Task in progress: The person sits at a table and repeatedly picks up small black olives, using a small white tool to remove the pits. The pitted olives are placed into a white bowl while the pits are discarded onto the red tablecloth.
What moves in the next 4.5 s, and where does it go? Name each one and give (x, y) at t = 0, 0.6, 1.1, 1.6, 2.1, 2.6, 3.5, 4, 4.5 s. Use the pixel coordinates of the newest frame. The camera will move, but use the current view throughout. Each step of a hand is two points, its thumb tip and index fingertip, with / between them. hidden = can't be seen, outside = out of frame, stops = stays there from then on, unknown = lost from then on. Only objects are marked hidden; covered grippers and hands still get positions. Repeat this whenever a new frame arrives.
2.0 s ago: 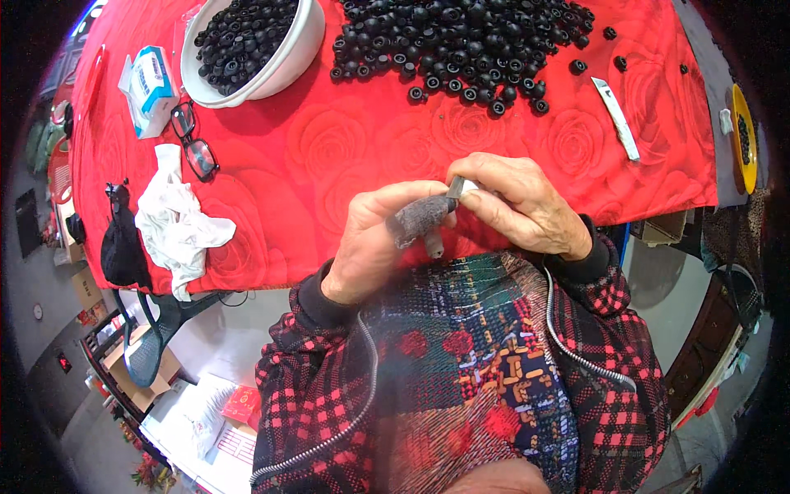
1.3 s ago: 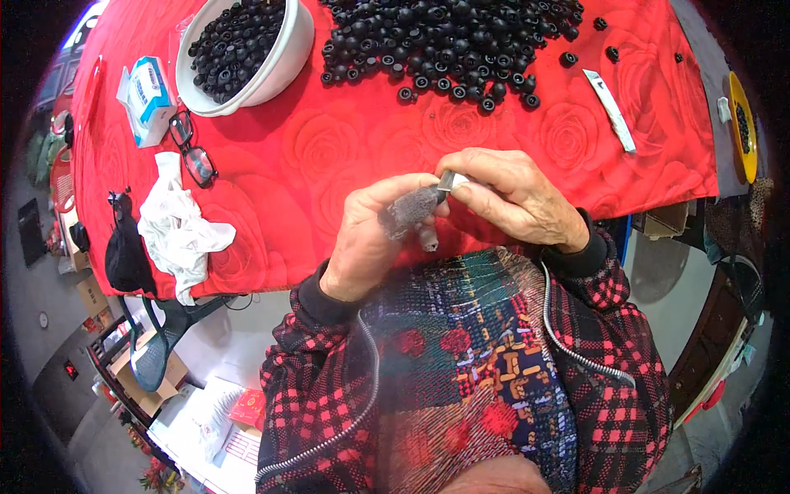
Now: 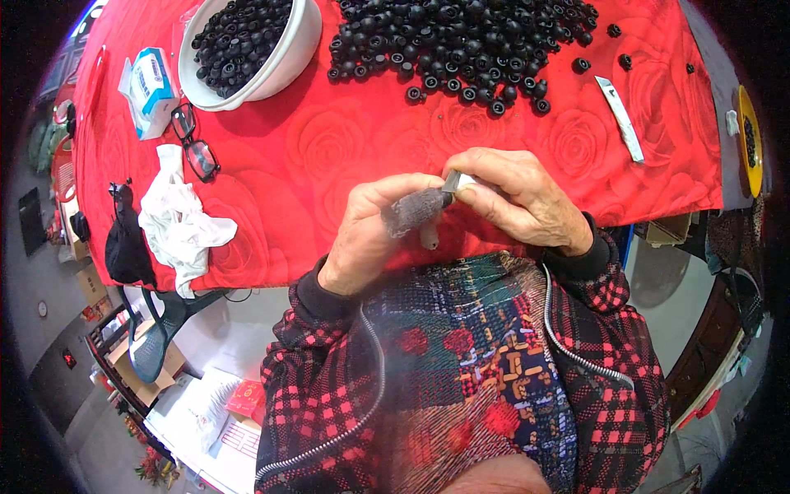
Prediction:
small white-handled knife: (459, 182) (460, 189) (485, 171) (483, 228) (473, 256) (463, 185) (460, 191) (509, 187) (491, 263)
black olive-like ball: (446, 196) (447, 201) (435, 179) (444, 222) (441, 205) (443, 202) (446, 205) (430, 190) (447, 215)
left hand: (428, 201)/(448, 191) (426, 201)/(449, 193) (425, 195)/(427, 172) (424, 212)/(446, 217) (422, 203)/(449, 199) (424, 207)/(447, 192) (427, 208)/(447, 198) (415, 189)/(437, 187) (435, 218)/(458, 207)
right hand: (465, 192)/(454, 177) (467, 200)/(456, 184) (458, 189)/(457, 172) (452, 232)/(441, 210) (468, 234)/(448, 201) (471, 191)/(458, 184) (466, 198)/(460, 193) (479, 206)/(471, 176) (448, 237)/(453, 210)

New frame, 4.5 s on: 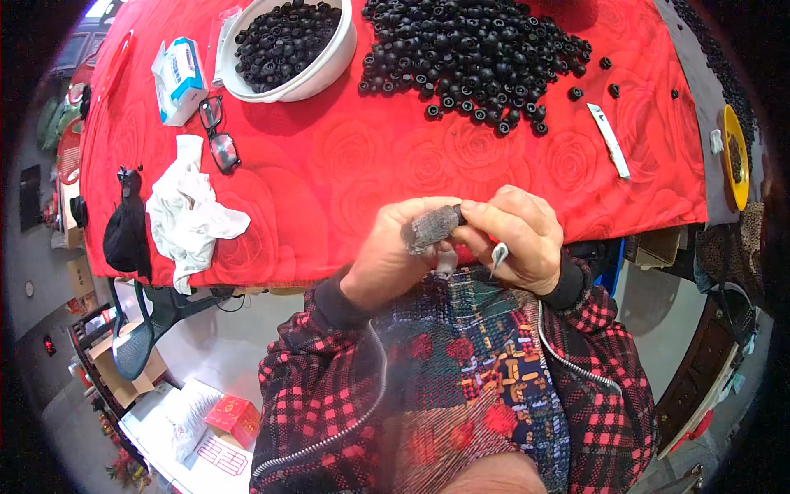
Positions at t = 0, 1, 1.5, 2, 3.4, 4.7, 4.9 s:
small white-handled knife: (499, 256) (468, 202) (469, 194) (471, 200) (478, 186) (480, 195) (471, 193)
black olive-like ball: (459, 214) (450, 210) (453, 207) (457, 212) (449, 191) (450, 209) (448, 209)
left hand: (448, 217)/(468, 209) (435, 218)/(453, 203) (437, 216)/(454, 199) (444, 219)/(459, 208) (442, 204)/(443, 177) (433, 214)/(450, 204) (433, 213)/(450, 202)
right hand: (459, 234)/(467, 205) (474, 208)/(466, 197) (473, 203)/(466, 189) (477, 208)/(468, 192) (450, 197)/(451, 185) (483, 203)/(469, 190) (474, 201)/(465, 188)

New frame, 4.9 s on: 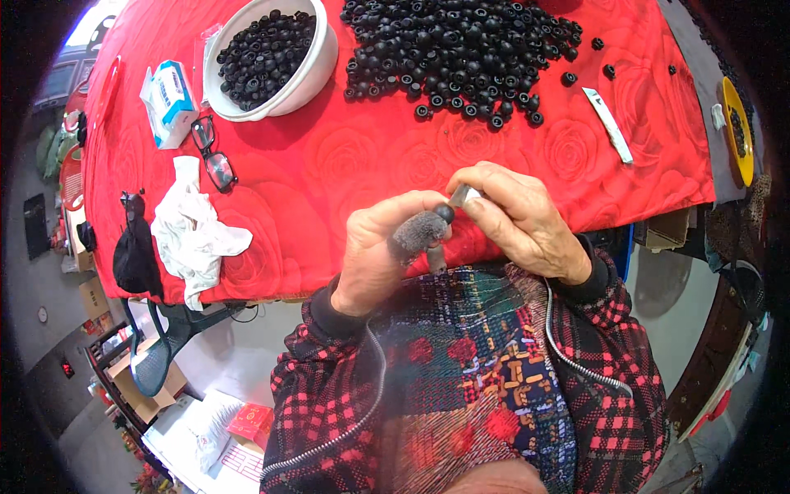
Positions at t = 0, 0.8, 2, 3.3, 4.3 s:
small white-handled knife: (465, 195) (464, 192) (454, 228) (492, 189) (491, 205)
black olive-like ball: (443, 212) (445, 207) (435, 193) hidden hidden
left hand: (428, 218)/(446, 205) (431, 213)/(444, 195) (422, 204)/(438, 191) (243, 76)/(227, 62) (424, 186)/(449, 184)
right hand: (469, 203)/(458, 190) (467, 202)/(457, 188) (465, 235)/(458, 222) (465, 179)/(472, 173) (452, 203)/(458, 178)

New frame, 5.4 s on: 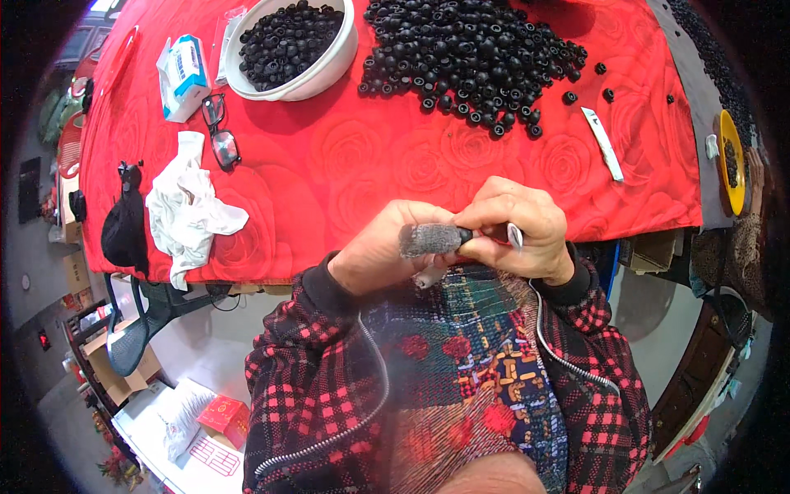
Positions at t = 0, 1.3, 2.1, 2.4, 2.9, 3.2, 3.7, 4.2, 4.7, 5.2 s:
small white-handled knife: (515, 236) (483, 190) (476, 191) (476, 191) (477, 192) (476, 191) (471, 192) (449, 264) (486, 204) (498, 226)
black olive-like ball: (464, 235) (455, 204) (457, 205) (457, 204) (458, 201) (457, 201) (455, 203) (427, 174) (458, 197) (458, 210)
left hand: (451, 255)/(462, 247) (443, 212)/(460, 196) (443, 213)/(461, 195) (442, 214)/(460, 196) (442, 213)/(459, 193) (441, 212)/(459, 194) (436, 214)/(455, 196) (418, 179)/(437, 186) (434, 192)/(456, 194) (442, 216)/(463, 205)
right hand: (460, 248)/(460, 217) (485, 204)/(478, 181) (475, 209)/(472, 185) (474, 209)/(472, 186) (476, 209)/(473, 186) (474, 206)/(472, 185) (471, 207)/(468, 186) (465, 254)/(459, 239) (469, 217)/(464, 180) (480, 233)/(478, 199)

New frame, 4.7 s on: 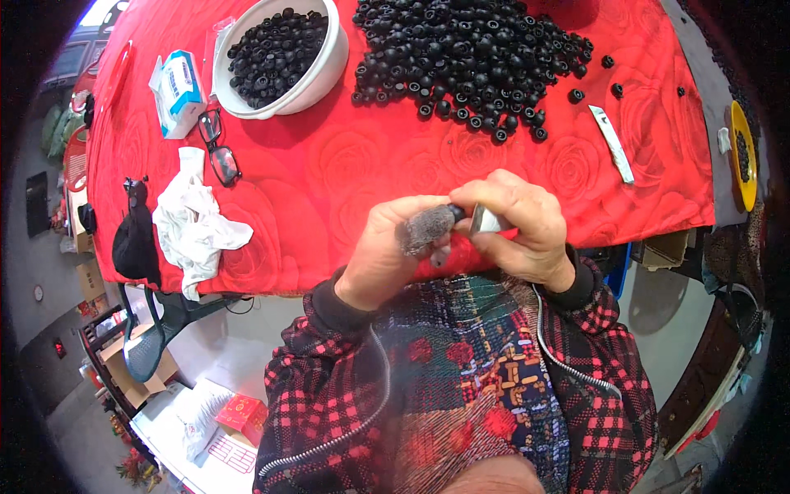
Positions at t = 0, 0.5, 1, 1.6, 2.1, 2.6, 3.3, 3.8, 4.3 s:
small white-handled knife: (485, 220) (498, 245) (474, 210) (472, 209) (485, 231) (495, 220) (497, 295) (490, 212) (489, 208)
black olive-like ball: (457, 212) (457, 226) (452, 222) (452, 219) (434, 184) (453, 215) (457, 234) hidden hidden
black olive-like ball: (443, 107) (443, 107) (443, 107) (443, 107) (443, 107) (443, 107) (443, 107) (443, 107) (448, 150)
left hand: (432, 208)/(456, 207) (440, 233)/(463, 221) (434, 231)/(453, 213) (436, 229)/(454, 215) (427, 195)/(434, 179) (436, 226)/(442, 206) (442, 241)/(457, 222) (213, 65)/(209, 47) (442, 126)/(432, 112)
right hand: (469, 232)/(462, 197) (479, 250)/(475, 219) (476, 222)/(469, 197) (472, 220)/(469, 199) (473, 245)/(465, 227) (452, 225)/(454, 205) (466, 262)/(465, 240) (465, 199)/(474, 190) (468, 196)/(475, 185)

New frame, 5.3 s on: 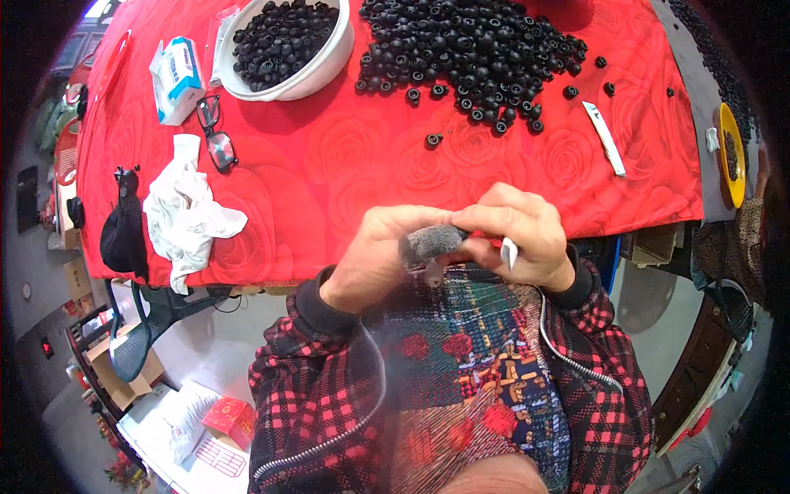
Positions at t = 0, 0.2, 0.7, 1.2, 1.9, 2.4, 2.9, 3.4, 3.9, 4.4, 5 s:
small white-handled knife: (509, 253) (509, 281) (489, 208) (480, 209) (481, 203) (482, 200) (482, 198) (481, 201) (478, 193) (477, 197) (490, 201)
black olive-like ball: (459, 233) (463, 231) (458, 221) (458, 218) (462, 214) (464, 210) (464, 208) (463, 215) (461, 205) stops
left hand: (447, 237)/(465, 227) (451, 237)/(470, 224) (453, 234)/(466, 213) (451, 234)/(464, 209) (453, 221)/(464, 205) (452, 216)/(465, 200) (452, 216)/(464, 199) (448, 227)/(465, 206) (447, 214)/(462, 198) stops
right hand: (460, 246)/(457, 218) (466, 249)/(469, 223) (491, 224)/(483, 196) (481, 222)/(479, 194) (482, 219)/(479, 191) (483, 217)/(479, 190) (482, 215)/(481, 186) (483, 215)/(476, 192) (479, 208)/(474, 187) (476, 215)/(473, 196) (465, 223)/(461, 181)

